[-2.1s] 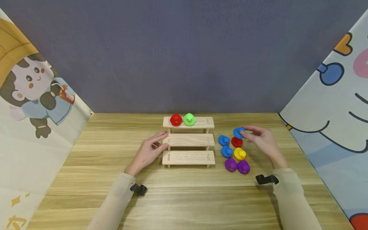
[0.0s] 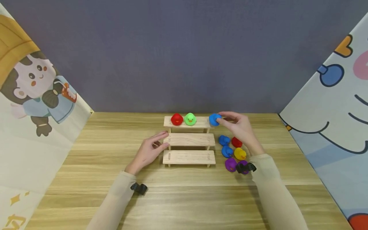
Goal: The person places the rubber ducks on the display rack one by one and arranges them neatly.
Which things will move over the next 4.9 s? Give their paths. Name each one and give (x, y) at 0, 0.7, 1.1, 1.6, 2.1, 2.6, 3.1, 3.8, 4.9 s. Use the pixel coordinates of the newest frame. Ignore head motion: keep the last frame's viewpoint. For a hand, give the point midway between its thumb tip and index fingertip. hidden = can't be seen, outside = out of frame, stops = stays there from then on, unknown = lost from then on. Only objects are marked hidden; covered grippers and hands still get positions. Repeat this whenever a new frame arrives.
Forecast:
blue rubber duck: (214, 119) (207, 119) (204, 119) (202, 120) stops
right hand: (220, 117) (212, 116) (207, 117) (205, 117) (203, 117) (203, 118) (204, 118) (209, 118) (222, 126)

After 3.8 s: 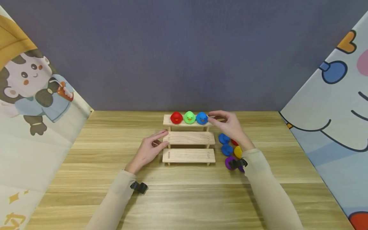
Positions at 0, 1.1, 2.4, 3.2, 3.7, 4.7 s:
right hand: (210, 117) (224, 125) (241, 142) (247, 153) (249, 159) (249, 165)

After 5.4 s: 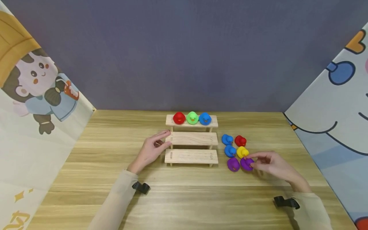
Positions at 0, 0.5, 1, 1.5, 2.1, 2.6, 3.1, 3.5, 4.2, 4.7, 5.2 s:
purple rubber duck: (247, 164) (242, 159) (237, 153) (233, 149) (228, 146) (222, 144) (216, 143) (211, 141) (206, 140) (200, 138) (193, 137)
right hand: (252, 162) (247, 157) (242, 152) (238, 148) (232, 146) (227, 144) (221, 142) (216, 141) (209, 140) (203, 138) (195, 137)

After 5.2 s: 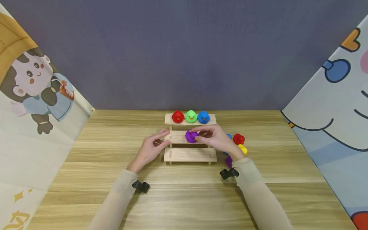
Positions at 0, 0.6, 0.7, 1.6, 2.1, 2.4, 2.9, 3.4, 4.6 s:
purple rubber duck: (191, 136) (186, 136) (185, 135) (180, 136) stops
right hand: (194, 136) (187, 134) (187, 134) (181, 134) (179, 135) (178, 134) (177, 135) (177, 135) (188, 135)

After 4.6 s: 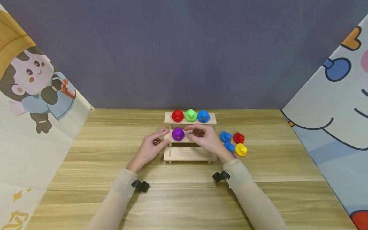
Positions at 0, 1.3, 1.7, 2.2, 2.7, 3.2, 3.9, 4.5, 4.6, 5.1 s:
right hand: (187, 133) (213, 133) (225, 134) (239, 137) (243, 140) (245, 144) (245, 149) stops

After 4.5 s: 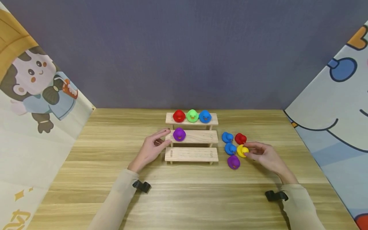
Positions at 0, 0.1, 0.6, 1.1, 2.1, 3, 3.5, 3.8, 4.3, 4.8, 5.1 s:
yellow rubber duck: (243, 151) (243, 151) (243, 151) (242, 151) (242, 149) (239, 146) (235, 145) (233, 144) (228, 142) (222, 141) (218, 139)
right hand: (247, 151) (248, 151) (248, 151) (248, 150) (247, 147) (245, 144) (240, 143) (238, 142) (233, 141) (226, 139) (222, 138)

